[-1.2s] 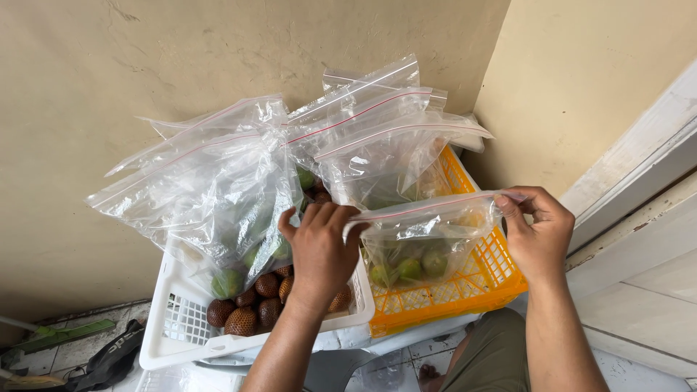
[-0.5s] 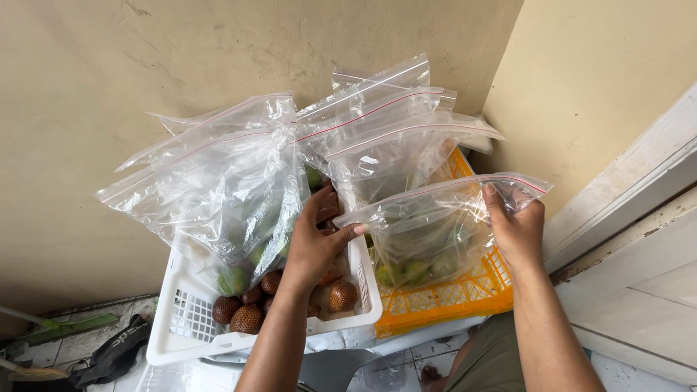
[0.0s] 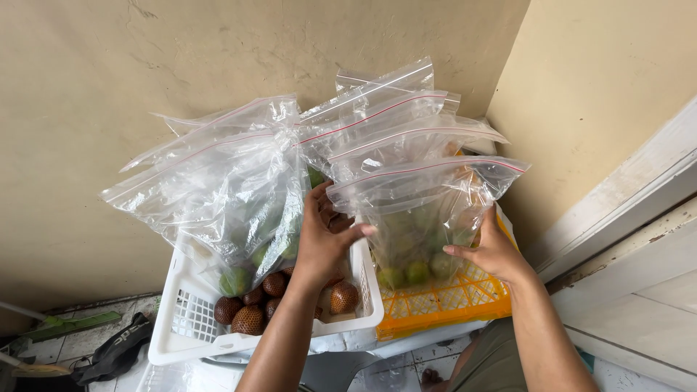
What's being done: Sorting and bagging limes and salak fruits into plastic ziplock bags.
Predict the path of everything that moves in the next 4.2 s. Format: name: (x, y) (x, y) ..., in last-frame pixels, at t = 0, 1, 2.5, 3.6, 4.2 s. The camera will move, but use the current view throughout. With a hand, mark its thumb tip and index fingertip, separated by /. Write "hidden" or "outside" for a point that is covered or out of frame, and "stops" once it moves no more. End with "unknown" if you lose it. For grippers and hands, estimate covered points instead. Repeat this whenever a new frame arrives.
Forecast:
red-striped ziplock bag of limes: (420, 224) (423, 176) (236, 206) (232, 215) (234, 206)
left hand: (379, 227)/(330, 187) (363, 206)/(361, 216) (258, 241)/(215, 209) (303, 229)/(300, 209) (485, 173)/(484, 138)
right hand: (448, 246)/(479, 193) (479, 201)/(478, 206) (290, 209)/(299, 212) (325, 236)/(312, 229) (477, 175)/(470, 170)

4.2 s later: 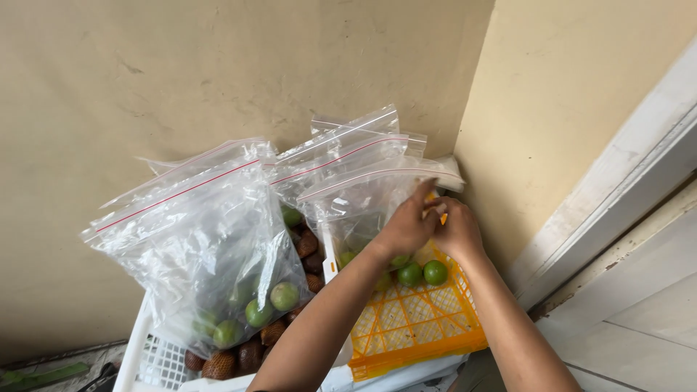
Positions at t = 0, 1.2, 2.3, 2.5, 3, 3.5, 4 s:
empty clear ziplock bag: hidden (431, 176) (428, 177) (426, 181) (428, 180) (428, 200) (408, 249)
left hand: (437, 213)/(435, 181) (407, 211)/(405, 185) (407, 206)/(407, 197) (408, 207)/(404, 203) (410, 184)/(408, 190) (426, 169)/(396, 178) (378, 198)/(396, 197)
right hand: (436, 213)/(430, 208) (420, 189)/(422, 189) (428, 191)/(424, 185) (430, 198)/(437, 188) (427, 195)/(431, 190) (416, 219)/(415, 214) (451, 230)/(473, 218)

